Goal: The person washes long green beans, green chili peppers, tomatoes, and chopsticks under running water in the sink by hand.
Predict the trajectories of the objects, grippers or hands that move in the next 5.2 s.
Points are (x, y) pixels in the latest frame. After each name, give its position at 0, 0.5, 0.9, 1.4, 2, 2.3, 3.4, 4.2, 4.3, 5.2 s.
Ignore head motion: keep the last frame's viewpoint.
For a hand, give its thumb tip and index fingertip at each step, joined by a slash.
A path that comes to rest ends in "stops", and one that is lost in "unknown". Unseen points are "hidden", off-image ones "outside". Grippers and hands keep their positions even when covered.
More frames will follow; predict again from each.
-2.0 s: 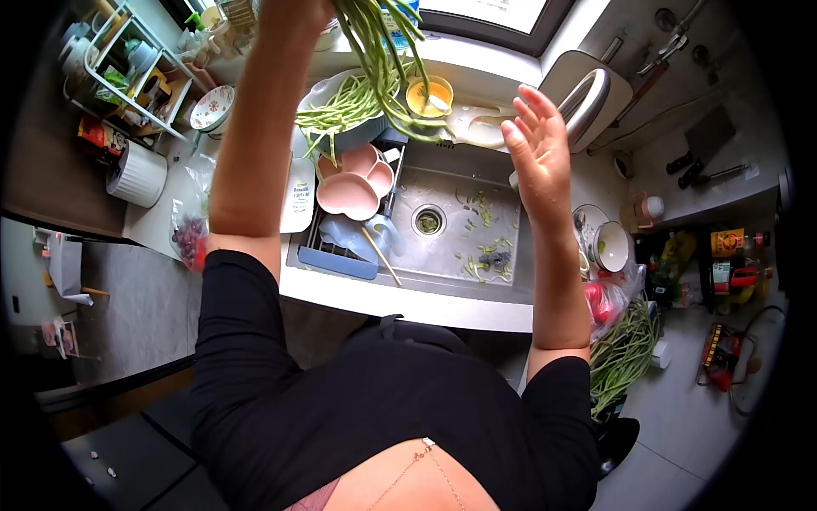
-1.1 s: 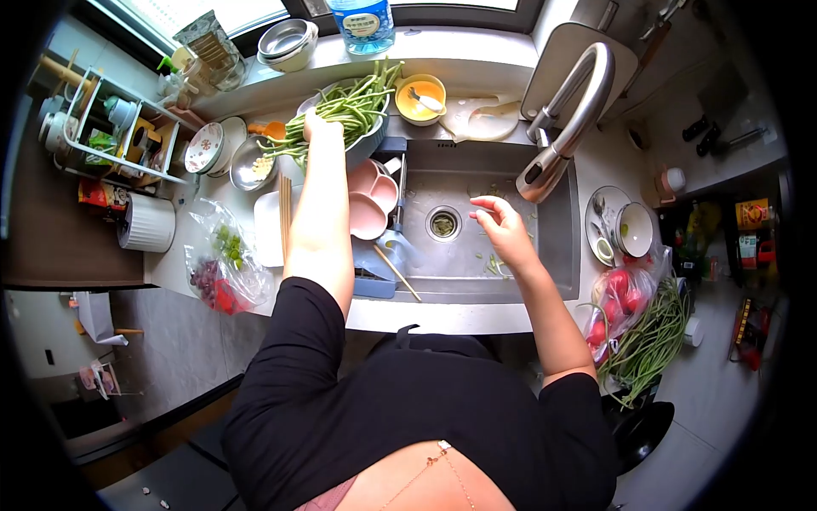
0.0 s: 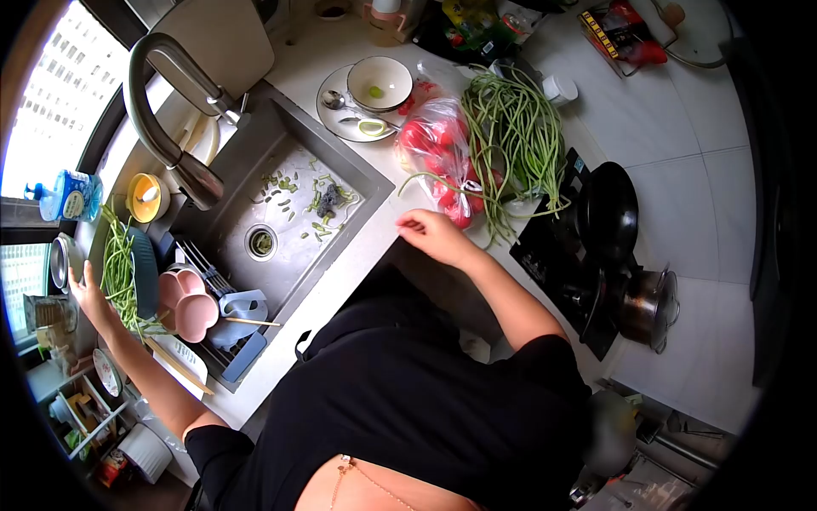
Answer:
large bunch of long green beans: (514, 134) (513, 135) (521, 125) (520, 128) (506, 113) (494, 124) (443, 145) (427, 157) (424, 160) (442, 150)
green chili pepper: hidden hidden hidden hidden hidden hidden (474, 149) (488, 144) (490, 145) (476, 179)
left hand: (86, 263)/(74, 264) (192, 235)/(188, 216) (290, 237)/(293, 226) (521, 167)/(508, 149) (525, 125)/(520, 133) (513, 114)/(512, 115) (454, 130)/(457, 127) (445, 137)/(448, 135) (440, 140)/(445, 139) (438, 136)/(442, 132)
right hand: (403, 230)/(401, 221) (478, 204)/(504, 186) (543, 150)/(553, 144) (552, 116)/(549, 118) (510, 151)/(518, 129) (554, 143)/(548, 126) (488, 158)/(482, 144) (460, 115)/(462, 94) (465, 114)/(464, 102) (470, 182)/(473, 172)

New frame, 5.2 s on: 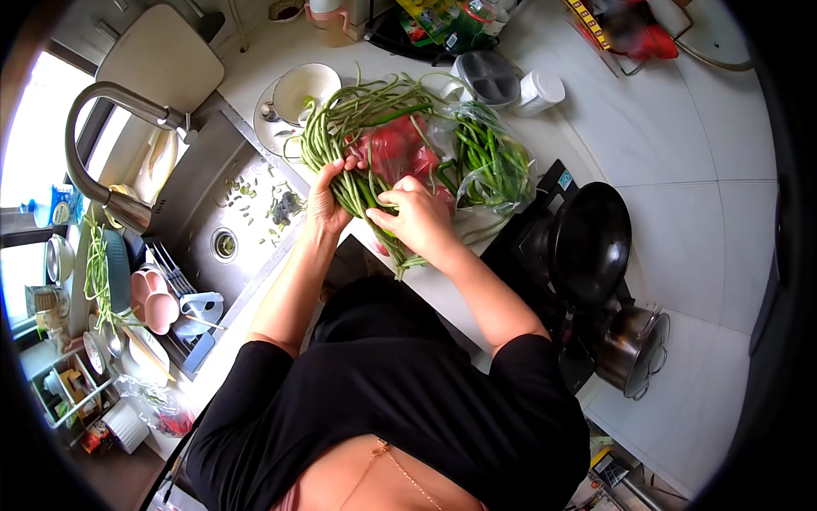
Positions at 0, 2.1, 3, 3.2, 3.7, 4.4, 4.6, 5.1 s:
large bunch of long green beans: (354, 172) (587, 156) (67, 349) (80, 332) (115, 293) (166, 278) (174, 273) (167, 310)
single long green bean: hidden hidden (429, 90) (431, 81) (460, 47) (155, 179) (115, 243) hidden

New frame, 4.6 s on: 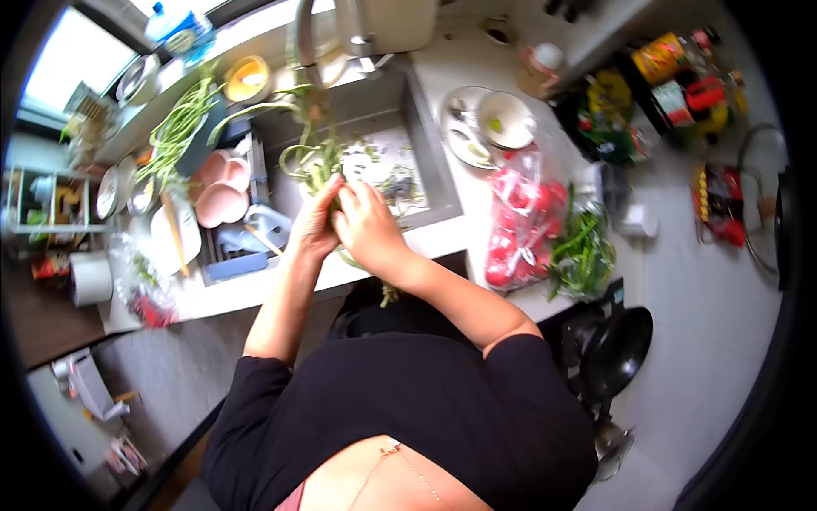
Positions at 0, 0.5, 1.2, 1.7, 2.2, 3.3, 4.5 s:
large bunch of long green beans: (325, 185) (279, 213) (266, 194) (273, 193) (267, 139) (263, 189) (276, 186)
left hand: (328, 178)/(344, 179) (252, 199)/(257, 188) (233, 194)/(240, 178) (275, 206)/(284, 200) (263, 147)/(278, 124) (254, 191)/(282, 188) (277, 199)/(290, 179)
right hand: (341, 214)/(342, 189) (343, 275)/(355, 234) (333, 194)/(305, 179) (282, 170)/(280, 179) (253, 131)/(257, 130) (319, 220)/(340, 172) (281, 170)/(281, 164)

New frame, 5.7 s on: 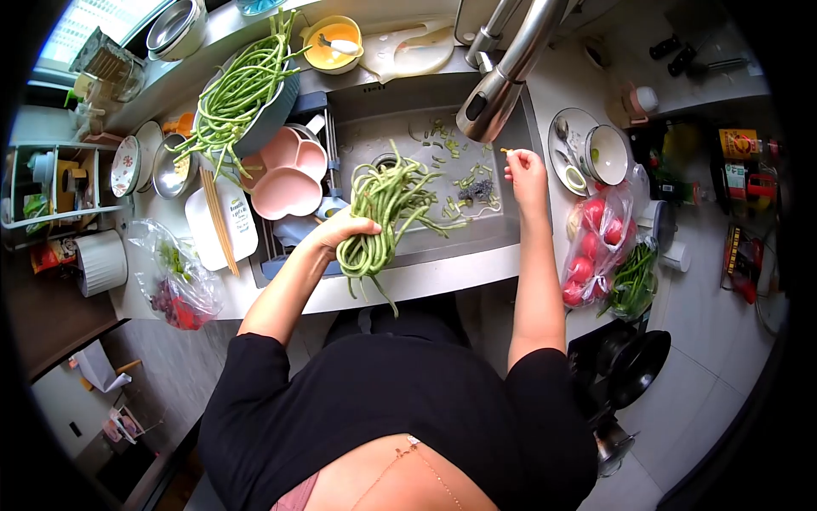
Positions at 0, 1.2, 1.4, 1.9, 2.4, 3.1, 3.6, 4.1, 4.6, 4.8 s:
large bunch of long green beans: (379, 215) (335, 176) (327, 172) (364, 179) (452, 195) (501, 203) (456, 207) (380, 350) (301, 389) (260, 396)
curled long green bean: hidden (394, 220) (388, 217) (433, 210) hidden hidden hidden hidden hidden hidden
left hand: (376, 229)/(389, 211) (294, 219)/(353, 162) (285, 218)/(342, 166) (343, 194)/(377, 172) (442, 231)/(438, 196) (494, 273)/(503, 210) (376, 286)/(371, 244) (365, 378)/(315, 283) (338, 417)/(294, 359) (308, 419)/(272, 377)
right hand: (509, 154)/(510, 154) (426, 220)/(413, 182) (407, 208)/(400, 192) (423, 193)/(403, 190) (440, 212)/(429, 186) (489, 208)/(474, 199) (458, 217)/(444, 206) (426, 384)/(373, 339) (310, 405)/(279, 380) (272, 416)/(249, 392)

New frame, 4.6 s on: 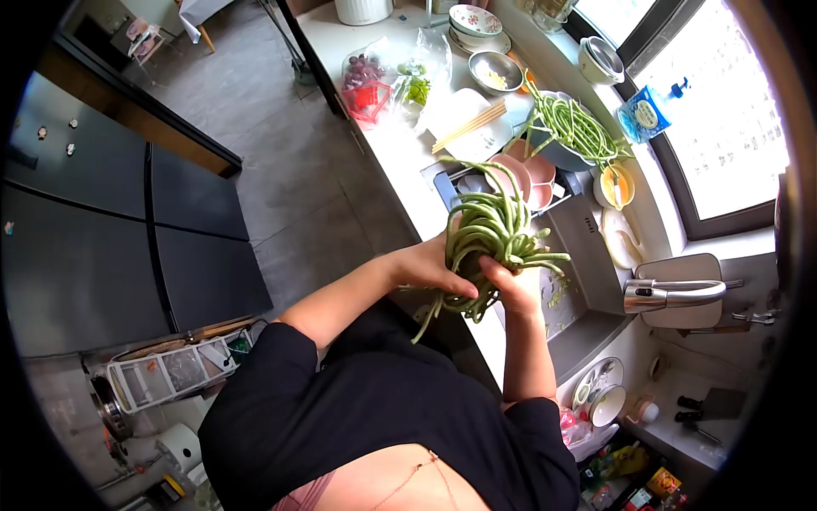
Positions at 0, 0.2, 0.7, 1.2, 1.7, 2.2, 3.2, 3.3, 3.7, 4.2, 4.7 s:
large bunch of long green beans: (488, 249) (459, 214) (447, 179) (538, 193) (544, 109) (421, 52) (402, 80) (406, 73) (412, 77) (406, 63) (390, 21)
clear plastic bag with grapes and greens: (389, 83) (389, 83) (389, 83) (397, 75) (394, 100) (378, 90) (382, 73) (385, 75) (394, 87) (390, 75) (385, 29)
left hand: (477, 292)/(496, 235) (450, 263)/(472, 216) (420, 195)/(452, 148) (434, 64)/(433, 63) (412, 65)/(413, 57) (356, 4)/(354, 9) outside outside/(363, 1) outside outside outside
right hand: (485, 262)/(489, 226) (440, 223)/(442, 192) (427, 165)/(436, 140) (566, 160)/(557, 144) (573, 66)/(558, 54) (405, 32)/(428, 16) (387, 72)/(408, 73) (419, 52)/(435, 62) (473, 75)/(466, 91) (465, 62)/(473, 69) outside

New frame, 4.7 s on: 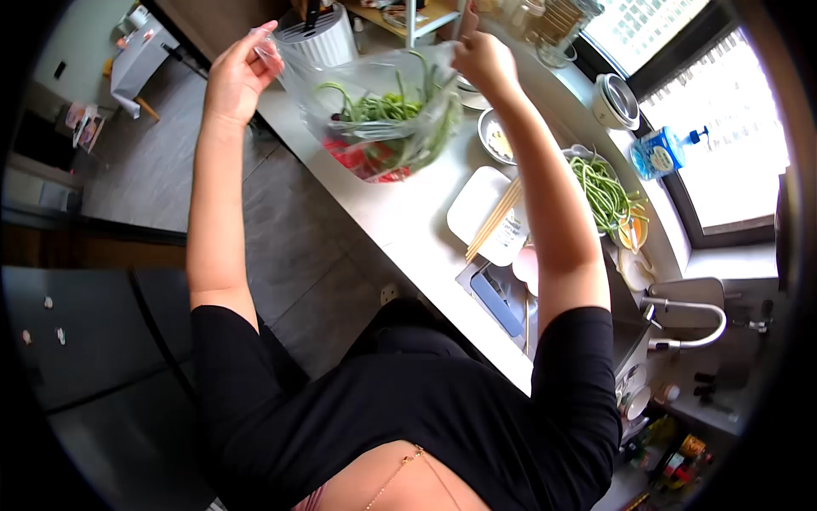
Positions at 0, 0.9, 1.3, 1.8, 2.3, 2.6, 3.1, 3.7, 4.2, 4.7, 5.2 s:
wooden chopstick: (526, 319) (526, 319) (524, 327) (521, 320) (541, 362) (538, 359) (496, 223) hidden hidden hidden hidden
round white plate with spoons: (631, 387) (631, 387) (631, 387) (631, 387) (631, 387) (631, 387) (631, 387) (631, 387) (631, 387) (629, 387) (639, 373)
left hand: (258, 32)/(275, 27) (461, 223)/(465, 205) (553, 355)/(561, 349) (560, 349)/(566, 347) (613, 340)/(609, 347) (608, 334)/(605, 342) (548, 253)/(550, 250) (483, 228)/(489, 226) (563, 277)/(575, 275) (623, 343)/(619, 345) (602, 325)/(602, 326)
right hand: (459, 45)/(463, 56) (588, 352)/(590, 347) (664, 334)/(667, 330) (651, 328)/(654, 326) (606, 336)/(601, 332) (612, 320)/(603, 324) (609, 335)/(601, 331) (611, 333)/(604, 327) (599, 362)/(597, 357) (614, 407)/(609, 400) (628, 380)/(623, 377)

